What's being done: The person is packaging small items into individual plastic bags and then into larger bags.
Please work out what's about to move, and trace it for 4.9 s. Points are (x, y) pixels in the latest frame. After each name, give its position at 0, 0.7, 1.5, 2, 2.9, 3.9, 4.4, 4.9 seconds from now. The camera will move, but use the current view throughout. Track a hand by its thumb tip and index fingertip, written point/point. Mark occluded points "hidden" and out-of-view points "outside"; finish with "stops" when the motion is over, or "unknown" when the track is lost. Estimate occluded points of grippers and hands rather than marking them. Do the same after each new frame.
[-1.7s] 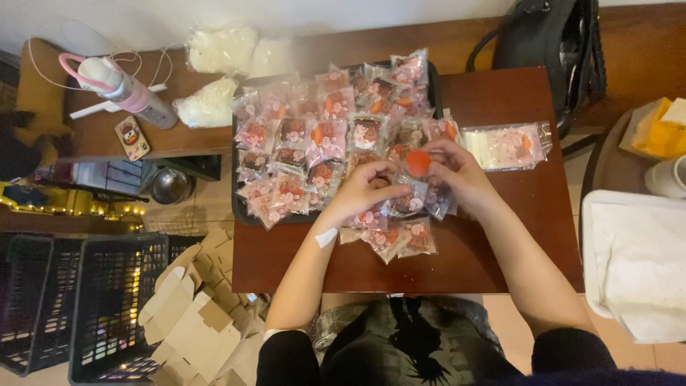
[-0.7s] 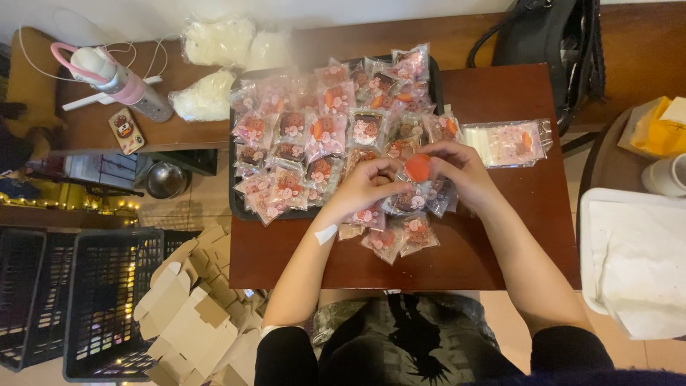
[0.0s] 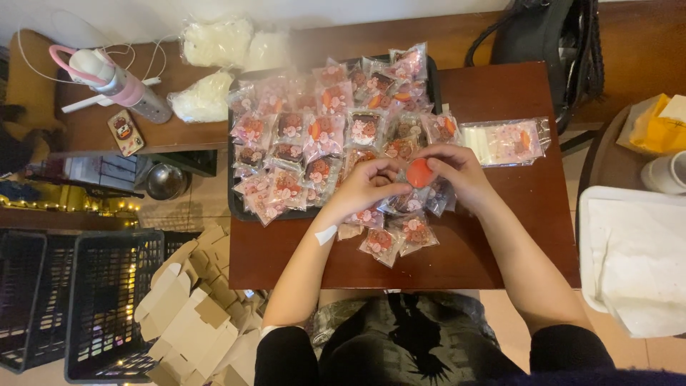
orange tealight candle: (420, 173) (417, 175) (412, 179) (408, 173) (412, 170) (408, 176) (400, 180) hidden
small printed plastic bag: (409, 194) (409, 196) (408, 195) (402, 190) (403, 185) (407, 175) (400, 177) (409, 171)
left hand: (406, 191)/(409, 173) (406, 196)/(409, 174) (405, 187)/(408, 161) (403, 180)/(407, 156) (400, 178)/(399, 151) (393, 164)/(391, 157) (388, 162)/(389, 150) (393, 172)/(396, 164)
right hand: (429, 163)/(420, 158) (427, 168)/(423, 160) (424, 170)/(421, 165) (424, 171)/(418, 160) (424, 170)/(419, 158) (424, 166)/(425, 151) (418, 170)/(424, 159) (423, 162)/(436, 164)

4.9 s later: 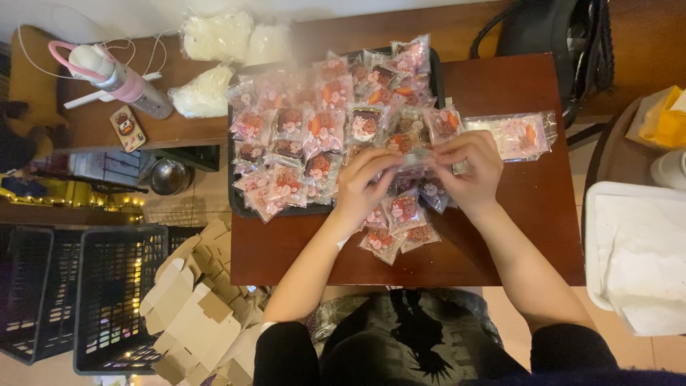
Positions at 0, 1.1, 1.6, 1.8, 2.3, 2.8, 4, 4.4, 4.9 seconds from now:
orange tealight candle: hidden hidden hidden hidden hidden hidden (383, 171) (375, 167) (426, 167)
small printed plastic bag: (413, 166) (404, 172) (398, 174) (400, 175) (403, 173) (397, 175) (384, 168) (375, 165) (427, 164)
thin clear backing strip: hidden hidden hidden hidden hidden hidden (432, 146) (446, 132) (502, 155)
left hand: (396, 168)/(399, 159) (404, 168)/(402, 160) (405, 173)/(404, 159) (406, 174)/(408, 167) (403, 172)/(404, 166) (406, 175)/(405, 168) (370, 150)/(369, 144) (358, 147)/(359, 140) (417, 149)/(421, 142)
right hand: (427, 157)/(440, 159) (410, 175)/(413, 173) (414, 178)/(413, 174) (412, 178)/(416, 173) (415, 168)/(420, 164) (413, 177)/(415, 168) (452, 148)/(454, 148) (471, 132)/(469, 134) (527, 144)/(529, 144)

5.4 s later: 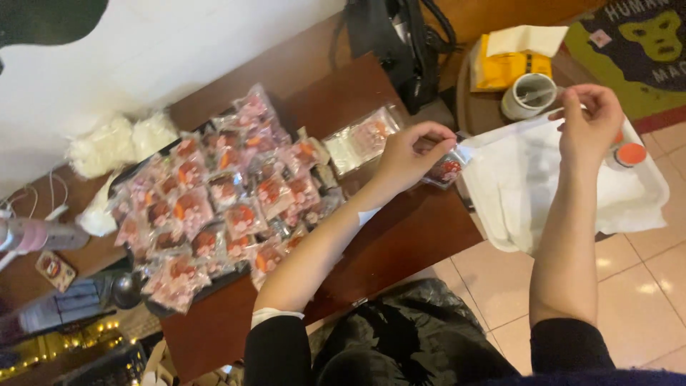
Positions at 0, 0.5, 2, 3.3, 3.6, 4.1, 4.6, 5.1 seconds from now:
orange tealight candle: (448, 168) (452, 161) hidden hidden hidden (173, 219) (175, 219) (175, 214)
small printed plastic bag: (447, 166) (451, 159) (282, 204) (290, 204) (257, 208) (173, 219) (175, 219) (175, 214)
left hand: (450, 144)/(452, 138) (453, 137)/(454, 132) (274, 230)/(272, 225) (280, 230)/(278, 211) (250, 230)/(242, 215) (183, 239)/(164, 228) (186, 235)/(176, 232) (231, 251)/(211, 241)
right hand: (568, 89)/(573, 88) (557, 106)/(563, 97) (303, 206)/(306, 204) (306, 204)/(307, 196) (303, 200)/(302, 196) (303, 193)/(303, 189) (300, 202)/(301, 196) (295, 230)/(290, 220)

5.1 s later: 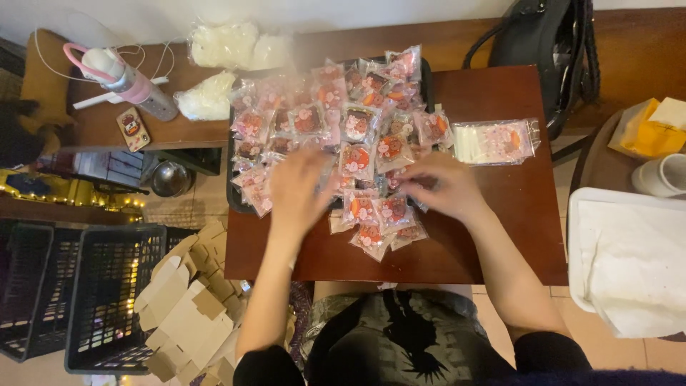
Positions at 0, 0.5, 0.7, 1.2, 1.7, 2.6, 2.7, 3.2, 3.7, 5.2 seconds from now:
candle in pink printed bag: (393, 211) (398, 197) (409, 172) (409, 127) (412, 124) (412, 124) (412, 124) hidden hidden hidden
candle in pink printed bag: (360, 206) (361, 206) (362, 207) (365, 188) (364, 178) (362, 163) (362, 163) hidden hidden hidden
candle in pink printed bag: (371, 239) (371, 239) (371, 239) (371, 239) (371, 239) (381, 220) (383, 219) (351, 106) (353, 106) hidden
candle in pink printed bag: (407, 234) (407, 234) (407, 234) (407, 234) (416, 227) (411, 221) (415, 215) (394, 104) (395, 109) hidden
left hand: (338, 177)/(328, 158) (363, 223)/(362, 191) (362, 228)/(363, 191) (369, 197)/(370, 177) (408, 139)/(405, 115) (376, 235)/(378, 218) (373, 222)/(373, 219) (348, 113)/(348, 95) (372, 139)/(363, 104) (610, 263)/(635, 249)
right hand: (403, 188)/(403, 177) (387, 218)/(379, 186) (393, 194)/(401, 162) (408, 143)/(412, 118) (413, 242)/(402, 217) (418, 230)/(414, 220) (426, 215)/(420, 208) (392, 131)/(395, 127) (390, 150)/(395, 124) outside

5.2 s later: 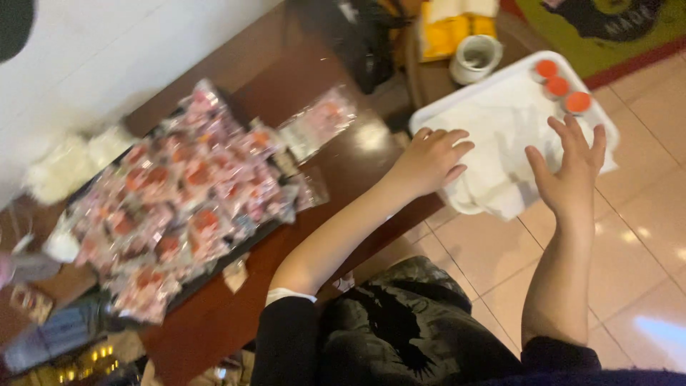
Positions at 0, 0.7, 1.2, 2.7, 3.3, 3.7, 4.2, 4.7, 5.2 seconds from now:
orange tealight candle: (556, 87) (527, 100) (508, 109) (256, 284) stops
orange tealight candle: (578, 103) (567, 115) (541, 117) (273, 270) stops
orange tealight candle: (546, 70) (546, 70) (546, 70) (546, 70) (546, 70) (535, 86) (501, 98) (305, 239) (202, 321)
orange tealight candle: hidden hidden hidden (526, 140) (536, 132) (537, 127) (527, 126) (341, 222) (263, 267)
left hand: (463, 169)/(471, 147) (545, 107)/(558, 82) (504, 118)/(512, 87) (349, 240)/(336, 212) (507, 127)/(524, 100) (521, 102)/(524, 93) (495, 111)/(495, 91) (333, 234)/(320, 213) (245, 307)/(226, 291)
right hand: (528, 152)/(550, 122) (552, 125)/(574, 98) (526, 119)/(548, 97) (407, 202)/(403, 176) (527, 145)/(531, 123) (523, 140)/(532, 116) (515, 138)/(532, 115) (352, 229)/(339, 204) (290, 260)/(268, 250)

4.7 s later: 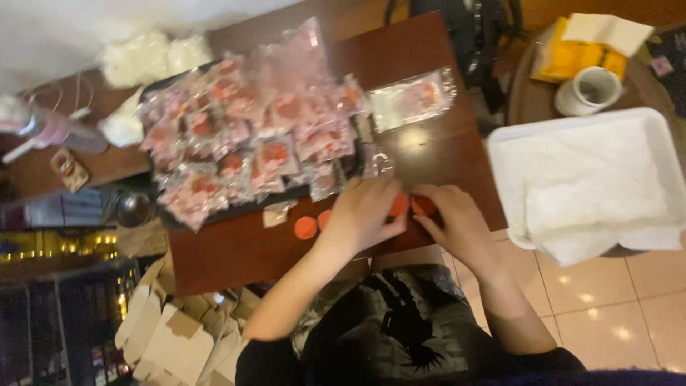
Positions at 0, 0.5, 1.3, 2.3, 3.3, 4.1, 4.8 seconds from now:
orange tealight candle: (398, 205) (262, 244) (270, 236) (274, 230) (284, 134) (289, 140) hidden
orange tealight candle: (421, 205) (326, 218) (337, 212) stops
crumpled tissue: hidden hidden hidden hidden (376, 89) (317, 143) (326, 145)
left hand: (400, 215)/(396, 190) (283, 251)/(271, 229) (290, 245)/(277, 220) (294, 236)/(283, 202) (308, 143)/(297, 123) (307, 151)/(291, 129) (311, 155)/(294, 138)
right hand: (418, 217)/(416, 188) (342, 224)/(328, 206) (387, 193)/(383, 185) (386, 91)/(383, 84) (378, 63)/(372, 68) (320, 153)/(309, 122) (325, 147)/(317, 129)

